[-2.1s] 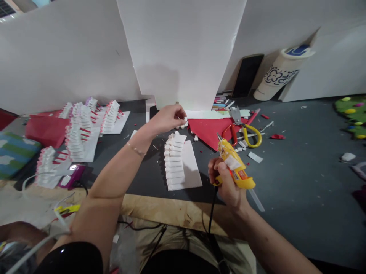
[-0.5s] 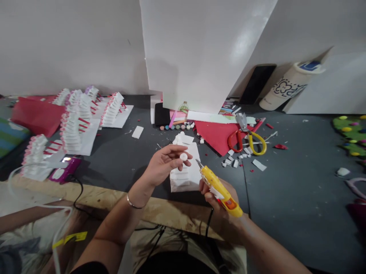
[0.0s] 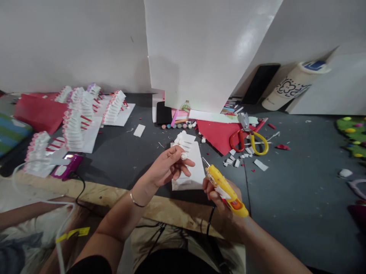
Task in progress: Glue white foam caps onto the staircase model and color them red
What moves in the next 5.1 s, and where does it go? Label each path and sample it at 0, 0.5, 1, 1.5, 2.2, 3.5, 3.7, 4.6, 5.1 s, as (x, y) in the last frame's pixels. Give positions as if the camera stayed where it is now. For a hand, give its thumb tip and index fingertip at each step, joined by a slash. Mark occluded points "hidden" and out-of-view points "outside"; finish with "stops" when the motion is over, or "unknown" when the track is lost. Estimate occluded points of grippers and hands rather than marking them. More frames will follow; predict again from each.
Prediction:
yellow hot glue gun: (225, 190) (225, 188) (218, 192) (216, 190) (216, 189) (218, 187) (221, 185) (226, 188) (227, 187)
small white foam cap: (184, 156) (186, 156) (188, 157) (189, 158) (189, 160) (185, 155) (175, 145) (183, 133) (182, 134)
left hand: (183, 151)/(180, 156) (186, 154)/(190, 155) (193, 161)/(187, 155) (194, 163)/(190, 158) (191, 165)/(192, 160) (189, 160)/(182, 155) (180, 148)/(173, 145) (183, 137)/(185, 139) (182, 136)/(185, 139)
right hand: (211, 194)/(209, 198) (209, 193)/(209, 197) (200, 193)/(204, 198) (199, 191)/(204, 197) (198, 190)/(207, 199) (198, 187)/(205, 196) (202, 185)/(208, 196) (207, 184)/(212, 196) (206, 185)/(213, 196)

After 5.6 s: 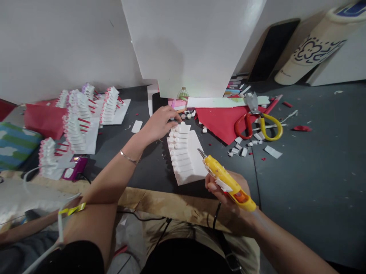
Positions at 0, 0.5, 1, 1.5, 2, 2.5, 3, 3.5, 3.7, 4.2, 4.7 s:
yellow hot glue gun: (228, 182) (228, 182) (229, 182) (229, 182) (229, 182) (233, 179) (229, 156) (226, 158) (246, 151) (254, 148) (251, 150)
left hand: (177, 124)/(180, 124) (179, 129)/(182, 125) (181, 131)/(184, 126) (182, 131)/(184, 127) (181, 130)/(185, 127) (160, 117)/(163, 116) (188, 199)/(191, 190) (184, 191)/(183, 179) (195, 181)/(198, 175) (203, 132)/(206, 130) (204, 138)/(204, 135)
right hand: (205, 181)/(213, 192) (206, 181)/(211, 191) (206, 182)/(210, 190) (205, 182)/(210, 190) (206, 181)/(213, 191) (211, 178)/(213, 187) (215, 158)/(217, 165) (216, 160)/(216, 167) (234, 151)/(229, 160) (241, 148)/(234, 156) (237, 151)/(229, 160)

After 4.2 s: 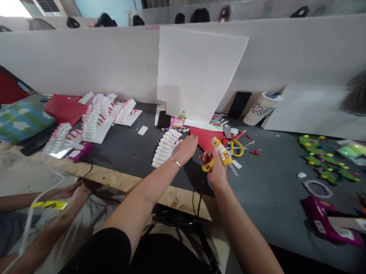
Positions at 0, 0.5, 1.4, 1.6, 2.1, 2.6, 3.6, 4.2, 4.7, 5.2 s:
yellow hot glue gun: (221, 151) (218, 152) (200, 164) (199, 165) (199, 164) (199, 163) (207, 165) (199, 162) (199, 163) (200, 166)
small white foam cap: (193, 142) (192, 142) (185, 143) (184, 144) (184, 143) (184, 142) (183, 144) (182, 144) (168, 125) (174, 128)
left hand: (193, 143)/(195, 143) (192, 145)/(193, 143) (186, 145)/(186, 144) (185, 144)/(185, 144) (186, 145)/(184, 144) (185, 144)/(183, 144) (184, 142)/(182, 147) (182, 143)/(180, 148) (169, 127)/(167, 125) (173, 129)/(173, 130)
right hand: (213, 149)/(210, 157) (210, 150)/(206, 159) (187, 165)/(192, 174) (186, 165)/(192, 174) (185, 163)/(192, 176) (185, 163)/(191, 177) (192, 165)/(195, 174) (186, 163)/(189, 173) stops

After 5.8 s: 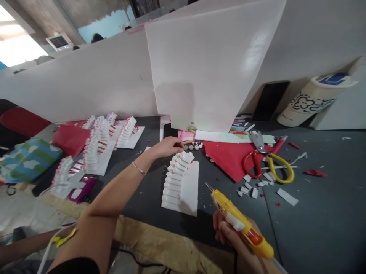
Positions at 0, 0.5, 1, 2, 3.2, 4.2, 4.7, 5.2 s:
yellow hot glue gun: (239, 221) (239, 219) (241, 221) (241, 219) (229, 188) (310, 198) (276, 182) (257, 169)
white foam staircase model: (180, 183) (180, 183) (180, 183) (180, 183) (177, 190) (169, 176) (156, 178) (180, 180)
left hand: (181, 152)/(183, 153) (182, 152)/(185, 154) (184, 152)/(187, 152) (184, 155)/(188, 155) (168, 170)/(170, 169) (158, 162)/(160, 163) (151, 167)/(149, 165) (178, 164)/(176, 161)
right hand: (217, 219)/(218, 233) (216, 219)/(217, 231) (217, 218)/(221, 232) (216, 218)/(218, 230) (219, 185)/(216, 190) (276, 192)/(288, 193) (258, 184)/(255, 184) (247, 161)/(243, 172)

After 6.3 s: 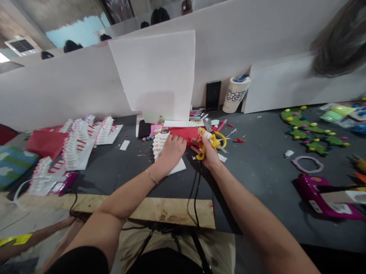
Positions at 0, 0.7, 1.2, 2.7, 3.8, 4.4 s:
yellow hot glue gun: (209, 139) (203, 143) hidden (165, 220) (170, 218) (174, 219)
small white foam cap: hidden (167, 176) (158, 190) (144, 187) stops
left hand: (183, 147)/(185, 151) (166, 187)/(170, 180) (157, 190)/(159, 190) (144, 191)/(145, 185) stops
right hand: (202, 134)/(199, 143) (196, 140)/(196, 148) unknown

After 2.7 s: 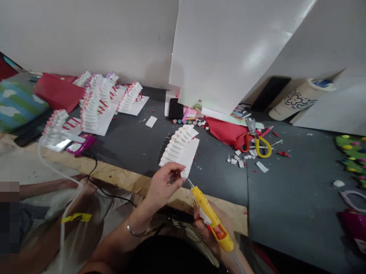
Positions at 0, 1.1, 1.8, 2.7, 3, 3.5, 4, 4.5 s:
yellow hot glue gun: (210, 217) (207, 213) (207, 214) (248, 206) (251, 205) (255, 204) (257, 205) (253, 205)
small white foam cap: (184, 174) (186, 176) (185, 175) (188, 160) (199, 140) hidden hidden hidden
left hand: (185, 179)/(184, 171) (187, 181)/(185, 175) (188, 180)/(185, 173) (190, 164)/(187, 160) (195, 145)/(197, 147) (194, 140)/(196, 143) (194, 140)/(197, 142) (192, 144)/(196, 143)
right hand: (194, 222)/(195, 223) (185, 213)/(192, 217) (184, 215)/(191, 216) (226, 202)/(221, 205) unknown

